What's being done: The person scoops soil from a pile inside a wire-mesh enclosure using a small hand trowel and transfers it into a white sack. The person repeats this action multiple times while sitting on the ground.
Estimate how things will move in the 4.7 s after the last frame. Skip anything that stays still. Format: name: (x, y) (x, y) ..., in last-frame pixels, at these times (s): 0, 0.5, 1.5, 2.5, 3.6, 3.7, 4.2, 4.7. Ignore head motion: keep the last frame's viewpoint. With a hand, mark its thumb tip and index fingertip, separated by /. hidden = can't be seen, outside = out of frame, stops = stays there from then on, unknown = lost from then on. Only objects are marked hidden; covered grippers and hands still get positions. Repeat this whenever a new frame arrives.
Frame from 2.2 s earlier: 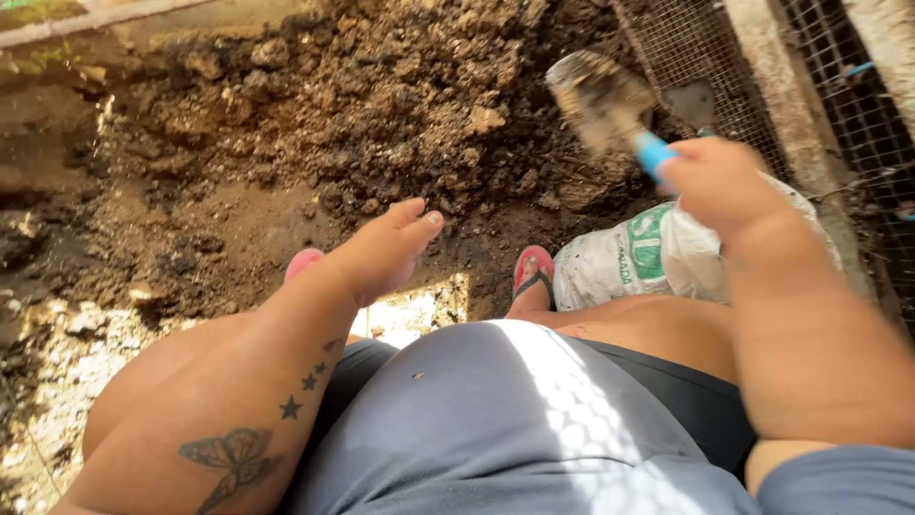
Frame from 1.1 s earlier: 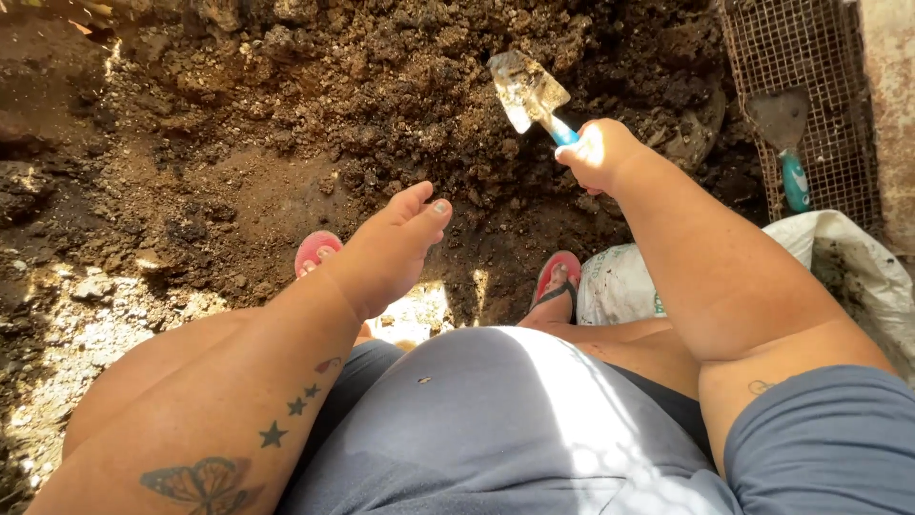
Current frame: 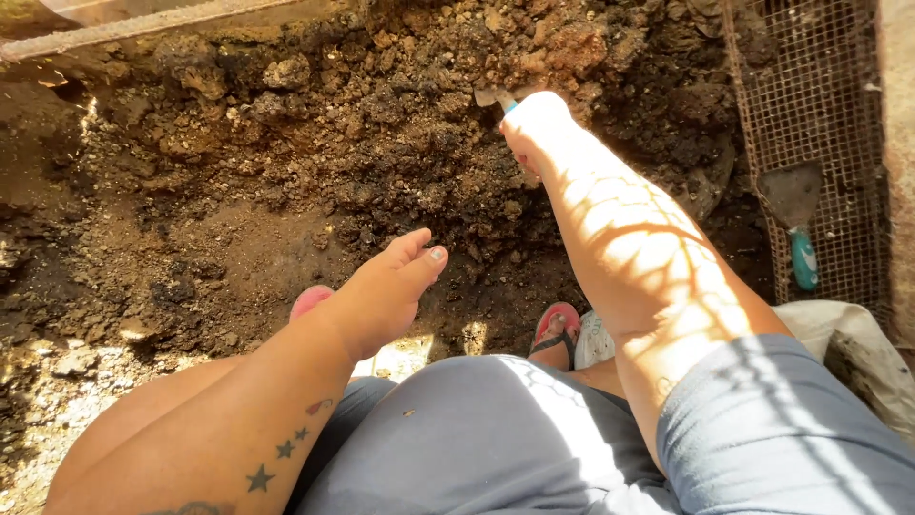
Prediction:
hand trowel with blue handle: (502, 100) (506, 108) (553, 200) (813, 429) (894, 498) outside (821, 347) outside
left hand: (438, 249)/(426, 236) (434, 296)/(418, 269) (469, 419)/(443, 358) (463, 442)/(436, 388) (465, 451)/(443, 382) (466, 455)/(444, 386) (475, 494)/(446, 422) (467, 485)/(442, 411)
right hand: (536, 145)/(501, 104) (512, 142)/(512, 153) (560, 261)/(579, 235) (826, 493)/(842, 472) outside outside (781, 419)/(821, 405) (873, 393)/(911, 376)

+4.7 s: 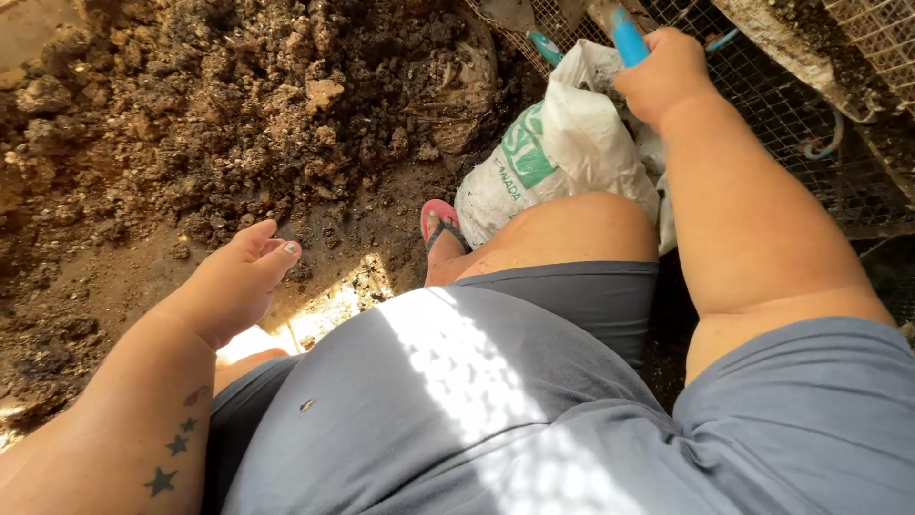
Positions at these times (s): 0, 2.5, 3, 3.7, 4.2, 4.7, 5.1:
hand trowel with blue handle: (615, 20) (246, 8) (313, 101) (331, 111) outside (350, 24) (348, 6)
right hand: (621, 85)/(636, 60) (305, 32)/(313, 35) (367, 131)/(370, 132) (378, 146)/(384, 152) (377, 77)/(387, 71) (382, 73)/(396, 66) (373, 59)/(381, 35)

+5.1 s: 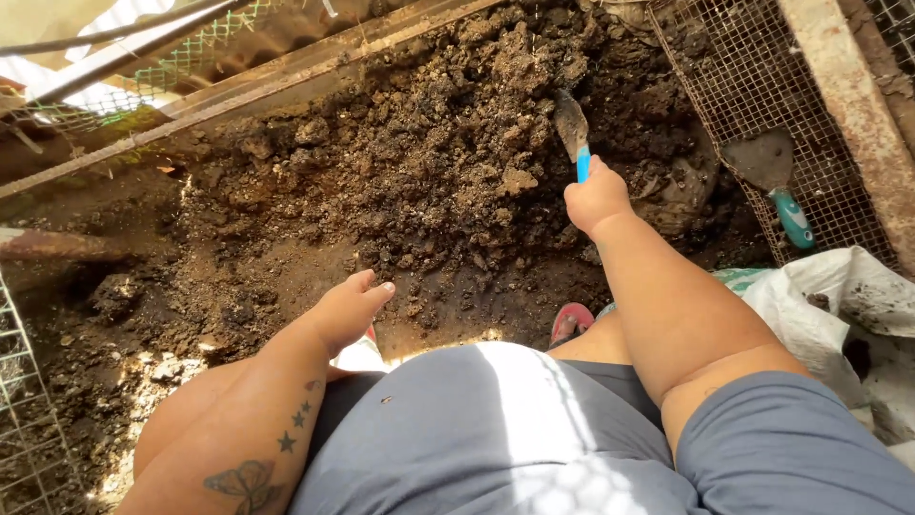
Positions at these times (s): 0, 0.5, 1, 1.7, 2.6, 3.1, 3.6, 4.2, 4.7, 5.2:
hand trowel with blue handle: (575, 134) (511, 169) (546, 135) (493, 148) (587, 177) (585, 175) (564, 170) (522, 182) (554, 182) (544, 189)
left hand: (393, 289)/(370, 279) (404, 280)/(380, 265) (402, 308)/(384, 291) (403, 317)/(389, 295) (400, 332)/(383, 311) (400, 318)/(381, 303) (394, 317)/(377, 303) (400, 323)/(383, 302) (404, 329)/(388, 308) (404, 324)/(387, 310)
right hand: (577, 192)/(595, 162) (532, 224)/(540, 190) (555, 200)/(577, 162) (522, 194)/(511, 167) (614, 227)/(617, 228) (610, 222)/(617, 223) (583, 223)/(587, 221) (544, 228)/(557, 218) (582, 223)/(591, 214) (587, 225)/(576, 223)

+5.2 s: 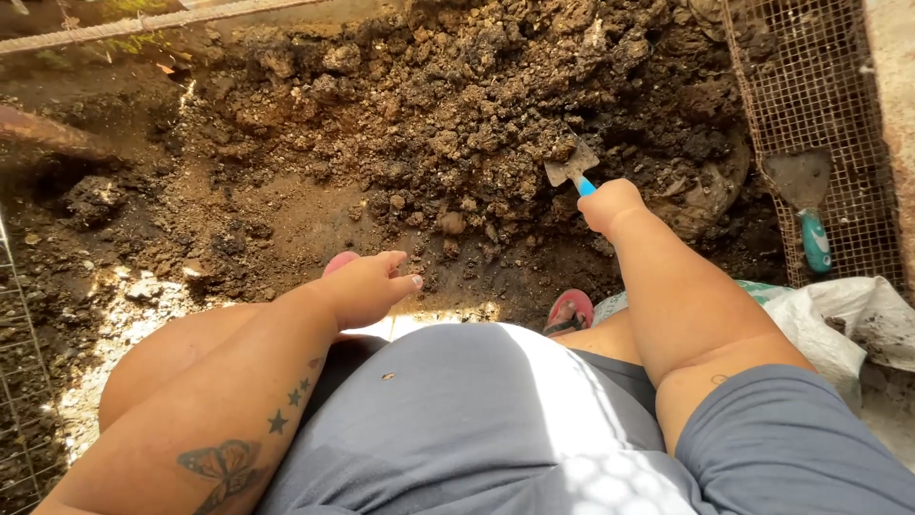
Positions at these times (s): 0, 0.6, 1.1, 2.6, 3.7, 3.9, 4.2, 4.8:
hand trowel with blue handle: (573, 167) (553, 155) (570, 161) outside outside outside (911, 464) (787, 233)
left hand: (422, 279)/(400, 262) (395, 271)/(377, 257) (414, 288)/(397, 262) (432, 339)/(424, 291) (428, 347)/(418, 298) (429, 346)/(420, 297) (430, 347)/(422, 296) (438, 338)/(422, 290)
right hand: (611, 212)/(598, 209) (593, 185)/(583, 192) (586, 197)/(586, 200) outside outside outside outside (770, 303)/(761, 311)

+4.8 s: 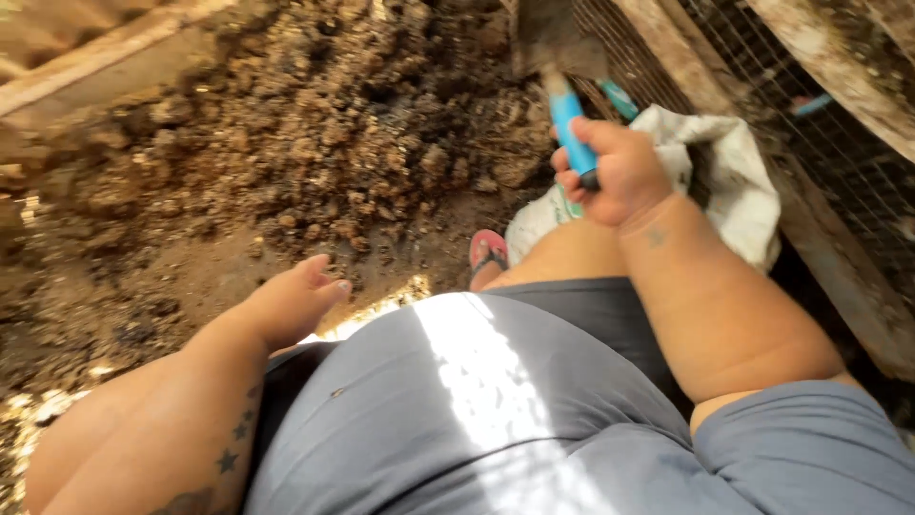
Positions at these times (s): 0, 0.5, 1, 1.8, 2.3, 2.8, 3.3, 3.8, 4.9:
hand trowel with blue handle: (552, 69) (414, 134) (396, 144) (400, 149) (400, 168) (404, 172) (404, 179) (401, 185) (393, 172)
left hand: (346, 287)/(322, 262) (316, 258)/(282, 242) (314, 245)/(292, 241) (301, 267)/(274, 249) (301, 281)/(260, 249) (309, 287)/(278, 261) (312, 288)/(289, 273) (311, 290)/(288, 275) (318, 277)/(292, 260)
right hand: (571, 126)/(573, 139) (442, 191)/(446, 182) (436, 191)/(437, 189) (439, 187)/(439, 196) (441, 198)/(444, 205) (447, 201)/(450, 211) (448, 201)/(452, 212) (446, 205)/(450, 217) (438, 199)/(439, 210)

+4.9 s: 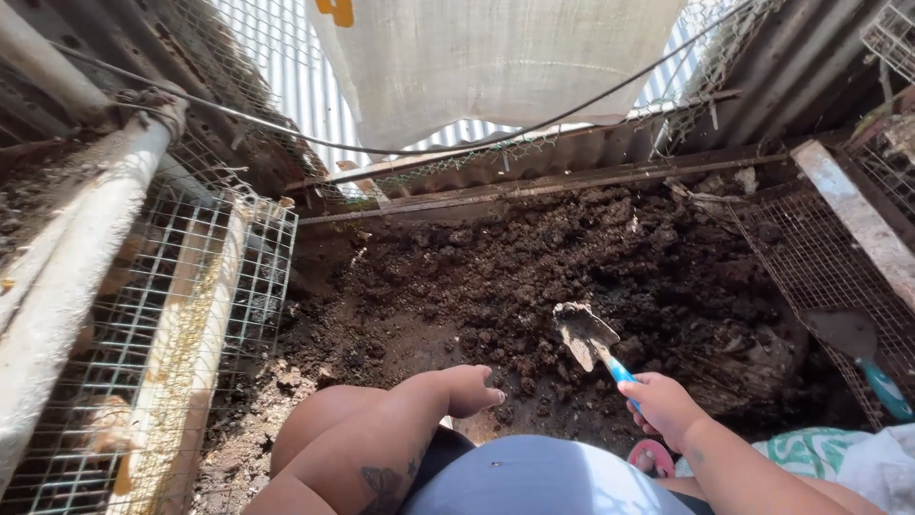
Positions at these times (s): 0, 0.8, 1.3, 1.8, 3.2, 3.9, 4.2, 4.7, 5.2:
hand trowel with blue handle: (592, 342) (617, 319) (597, 347) (653, 341) (721, 319) (776, 311) (776, 308) (718, 329) (745, 336)
left hand: (501, 392)/(486, 369) (507, 365)/(486, 336) (498, 367)/(478, 343) (498, 374)/(479, 355) (500, 386)/(485, 371) (491, 395)/(478, 381) (495, 399)/(485, 382) (508, 410)/(495, 387) (508, 388)/(493, 358)
right hand: (623, 383)/(619, 393) (635, 377)/(644, 387) (615, 396)/(627, 394) (666, 385)/(685, 388) (709, 357)/(725, 367) (761, 346)/(770, 335) (763, 341)/(787, 332) (703, 374)/(730, 362) (742, 383)/(751, 384)

